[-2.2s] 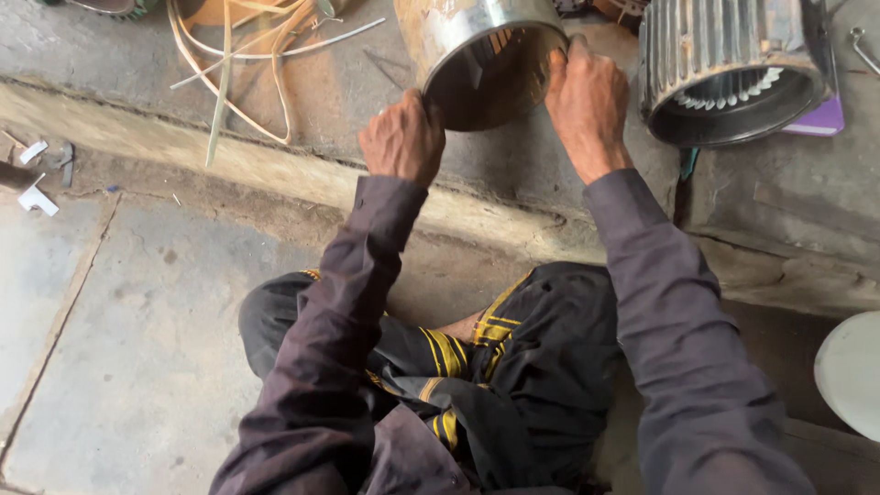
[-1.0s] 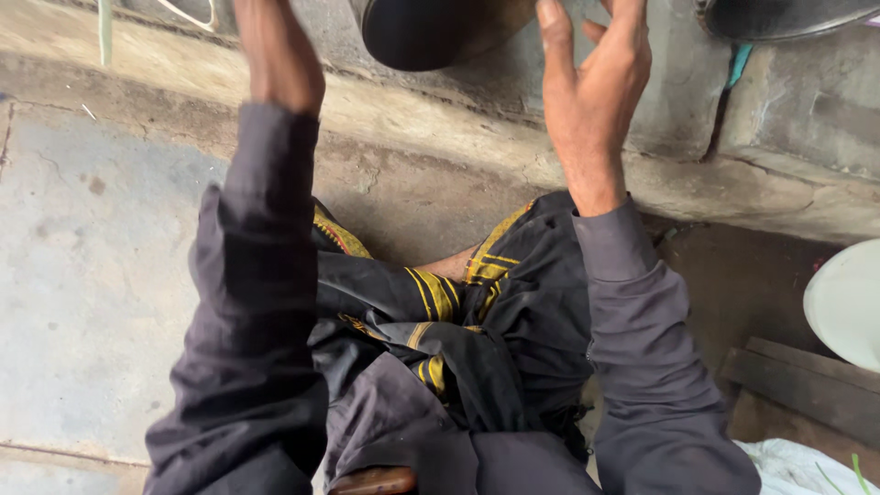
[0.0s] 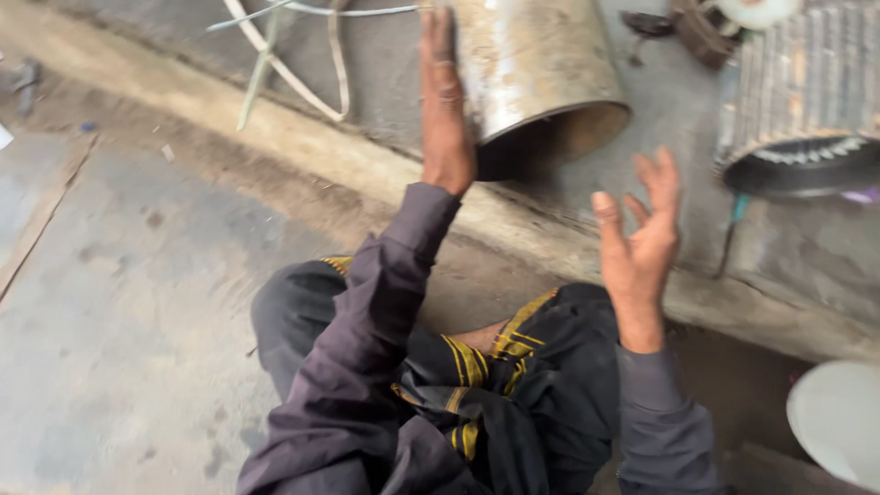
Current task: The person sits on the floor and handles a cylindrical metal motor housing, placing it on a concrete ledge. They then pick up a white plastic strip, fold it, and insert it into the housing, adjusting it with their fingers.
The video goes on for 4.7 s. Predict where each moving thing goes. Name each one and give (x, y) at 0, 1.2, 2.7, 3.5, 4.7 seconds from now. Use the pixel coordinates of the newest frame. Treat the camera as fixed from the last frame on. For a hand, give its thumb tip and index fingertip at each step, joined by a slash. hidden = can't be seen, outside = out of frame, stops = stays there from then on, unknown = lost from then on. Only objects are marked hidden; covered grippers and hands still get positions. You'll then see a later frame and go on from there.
smooth cylindrical metal motor housing: (533, 76) outside outside outside outside
orange-handled scissors: hidden hidden outside (392, 206) (429, 38)
left hand: (441, 78)/(440, 21) (515, 14)/outside outside (363, 250)/(365, 222) (424, 68)/(418, 42)
right hand: (598, 198)/(665, 155) outside outside (432, 164)/(440, 177) outside

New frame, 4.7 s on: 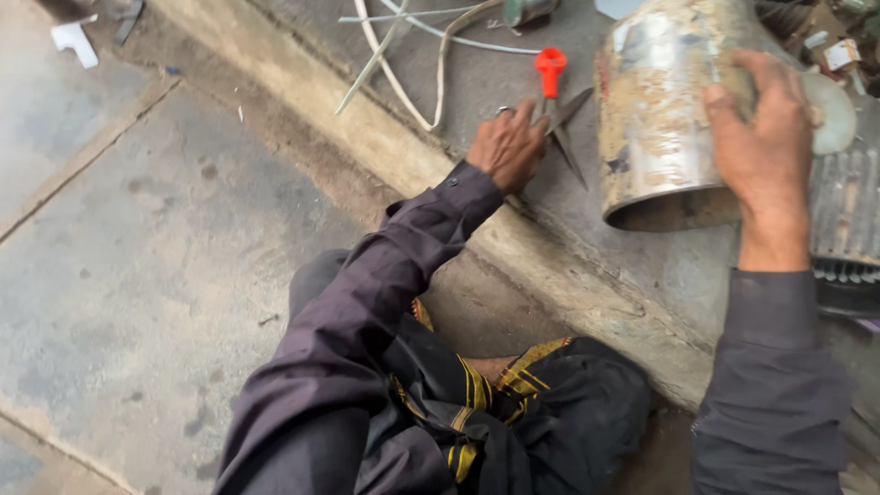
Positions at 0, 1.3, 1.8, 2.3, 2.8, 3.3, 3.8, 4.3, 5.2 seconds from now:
smooth cylindrical metal motor housing: (681, 117) (697, 154) stops
orange-handled scissors: (553, 121) (666, 175) stops
curved stack of white plastic strips: hidden hidden hidden hidden hidden hidden (787, 399) outside (844, 352)
left hand: (540, 146)/(543, 122) (406, 289)/(410, 270) (424, 291)/(429, 273) (429, 288)/(434, 272) (433, 279)/(438, 265) (433, 276)/(434, 264) (425, 285)/(428, 276) (396, 312)/(407, 306) (406, 302)/(412, 296)
right hand: (710, 95)/(736, 55) (647, 337)/(664, 316) (554, 382)/(553, 374) (551, 377)/(550, 367) (566, 368)/(569, 359) (643, 188)/(666, 171) (718, 409)/(709, 402) outside (769, 356)/(783, 357)

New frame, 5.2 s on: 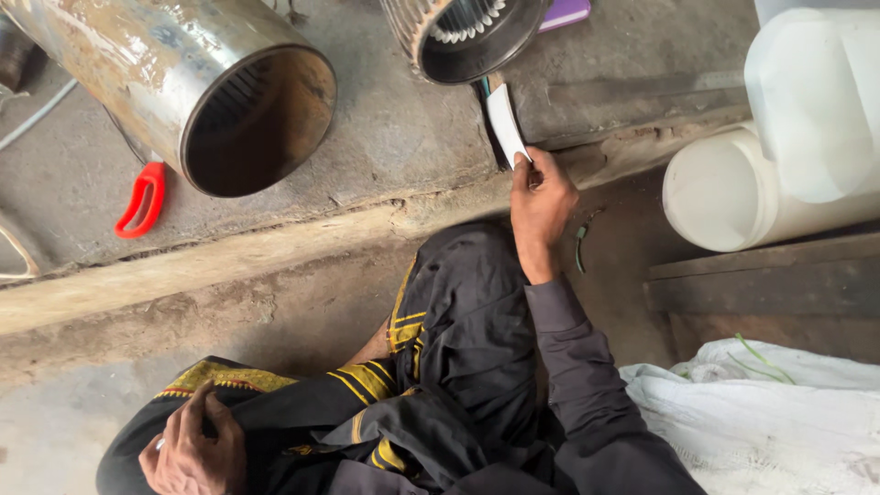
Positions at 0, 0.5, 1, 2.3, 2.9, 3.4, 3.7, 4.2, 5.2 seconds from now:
white plastic strip: hidden hidden (502, 130) (366, 356) (350, 363) (366, 365) (373, 347) (402, 336) (414, 338)
curved stack of white plastic strips: (506, 127) (491, 127) (497, 146) stops
left hand: (207, 399)/(209, 389) (209, 395)/(208, 387) (201, 393)/(201, 386) (333, 376)/(336, 321) (335, 376)/(340, 341) (342, 363)/(341, 343) (330, 354)/(325, 324) (336, 347)/(338, 325) (321, 353)/(325, 332)
right hand: (517, 154)/(526, 145) (508, 164)/(514, 148) (526, 166)/(528, 165) (407, 360)/(401, 346) (342, 393)/(339, 363) (340, 375)/(346, 340) (364, 356)/(362, 329) (415, 329)/(396, 322) (441, 323)/(398, 307)

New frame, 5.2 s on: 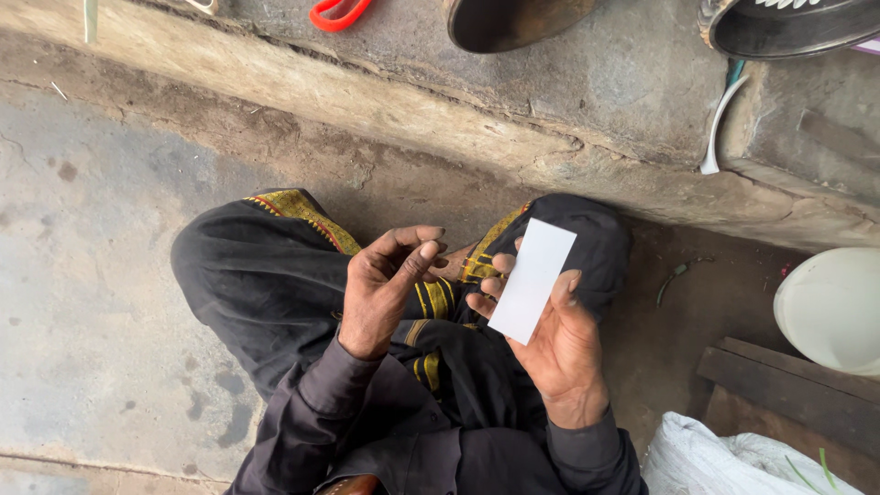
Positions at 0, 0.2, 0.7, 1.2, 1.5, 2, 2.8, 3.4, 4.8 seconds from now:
white plastic strip: (532, 281) (532, 282) (526, 284) (480, 284) (491, 293) (489, 294) (303, 111) outside outside
left hand: (429, 250)/(437, 231) (430, 252)/(439, 233) (432, 255)/(442, 236) (461, 286)/(475, 259) (460, 292)/(472, 265) (456, 291)/(467, 266) (248, 118)/(269, 100) outside outside
right hand: (579, 281)/(521, 242) (577, 284)/(519, 244) (566, 290)/(517, 249) (466, 303)/(496, 263) (468, 309)/(509, 262) (464, 312)/(507, 265) (343, 100)/(350, 44) outside outside

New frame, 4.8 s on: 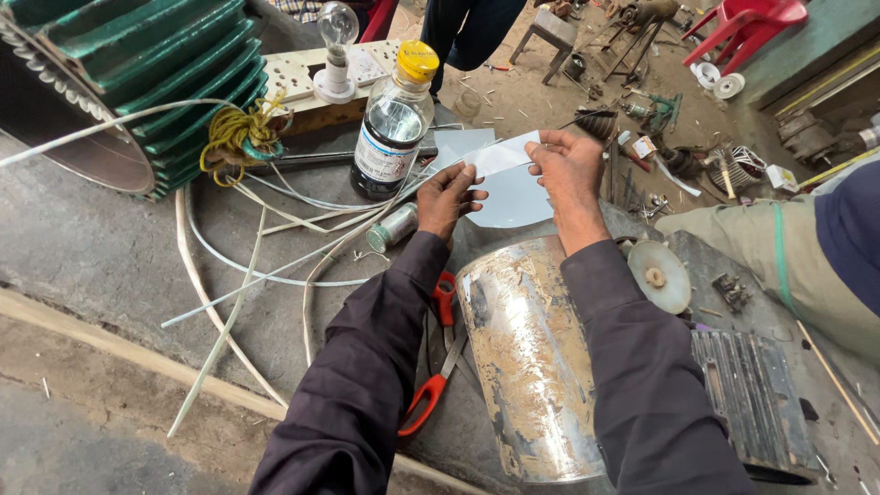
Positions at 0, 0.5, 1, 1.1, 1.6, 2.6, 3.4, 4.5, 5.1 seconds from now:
white plastic strip: (502, 155) (503, 154) (503, 157) (503, 156) (505, 163) (505, 162) (485, 159) stops
left hand: (470, 170)/(470, 166) (475, 169)/(472, 165) (471, 172)/(469, 157) (470, 172)/(468, 157) (477, 175)/(469, 164) (473, 167)/(461, 148) (475, 164)/(476, 149) (477, 167)/(484, 150) (480, 168)/(488, 152)
right hand: (529, 147)/(534, 139) (525, 150)/(530, 141) (528, 148)/(534, 137) (529, 148)/(534, 138) (534, 156)/(534, 146) (528, 155)/(530, 143) (495, 167)/(498, 153) (497, 168)/(508, 140) (497, 165)/(507, 142)

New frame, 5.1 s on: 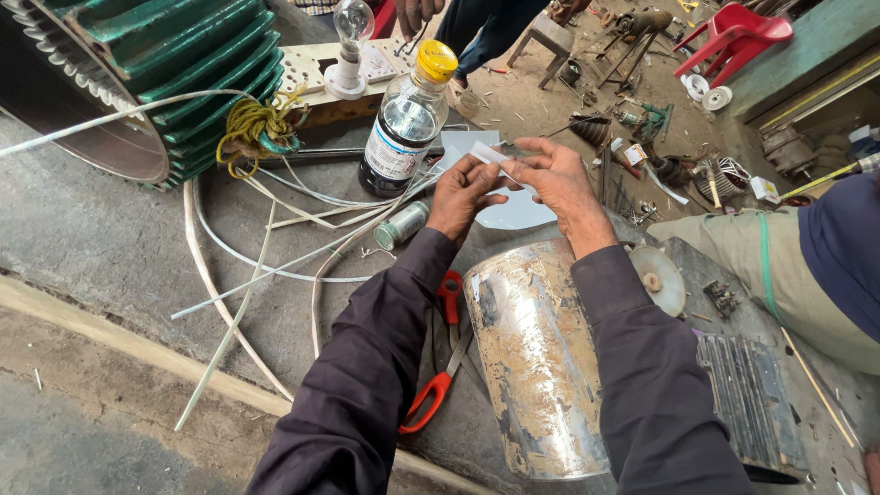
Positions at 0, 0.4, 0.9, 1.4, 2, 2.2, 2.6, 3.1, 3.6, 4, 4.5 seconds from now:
white plastic strip: (496, 158) (504, 165) (508, 171) (507, 171) (506, 172) (506, 171) (510, 177) (520, 162) (526, 157) (527, 155) (517, 154)
left hand: (492, 169)/(500, 155) (488, 171)/(481, 153) (492, 175)/(484, 155) (491, 176)/(484, 159) (490, 176)/(485, 158) (490, 176)/(486, 158) (502, 180)/(492, 158) (505, 179)/(511, 185) (493, 170)/(499, 184) (490, 177)/(494, 181) (501, 174)/(503, 176)
right hand: (510, 167)/(518, 145) (512, 170)/(514, 155) (517, 173)/(513, 156) (520, 178)/(514, 157) (521, 177)/(515, 155) (519, 176)/(515, 156) (514, 167)/(514, 162) (533, 146)/(532, 158) (548, 146)/(546, 155) (552, 148)/(549, 156) (536, 152)/(539, 147)

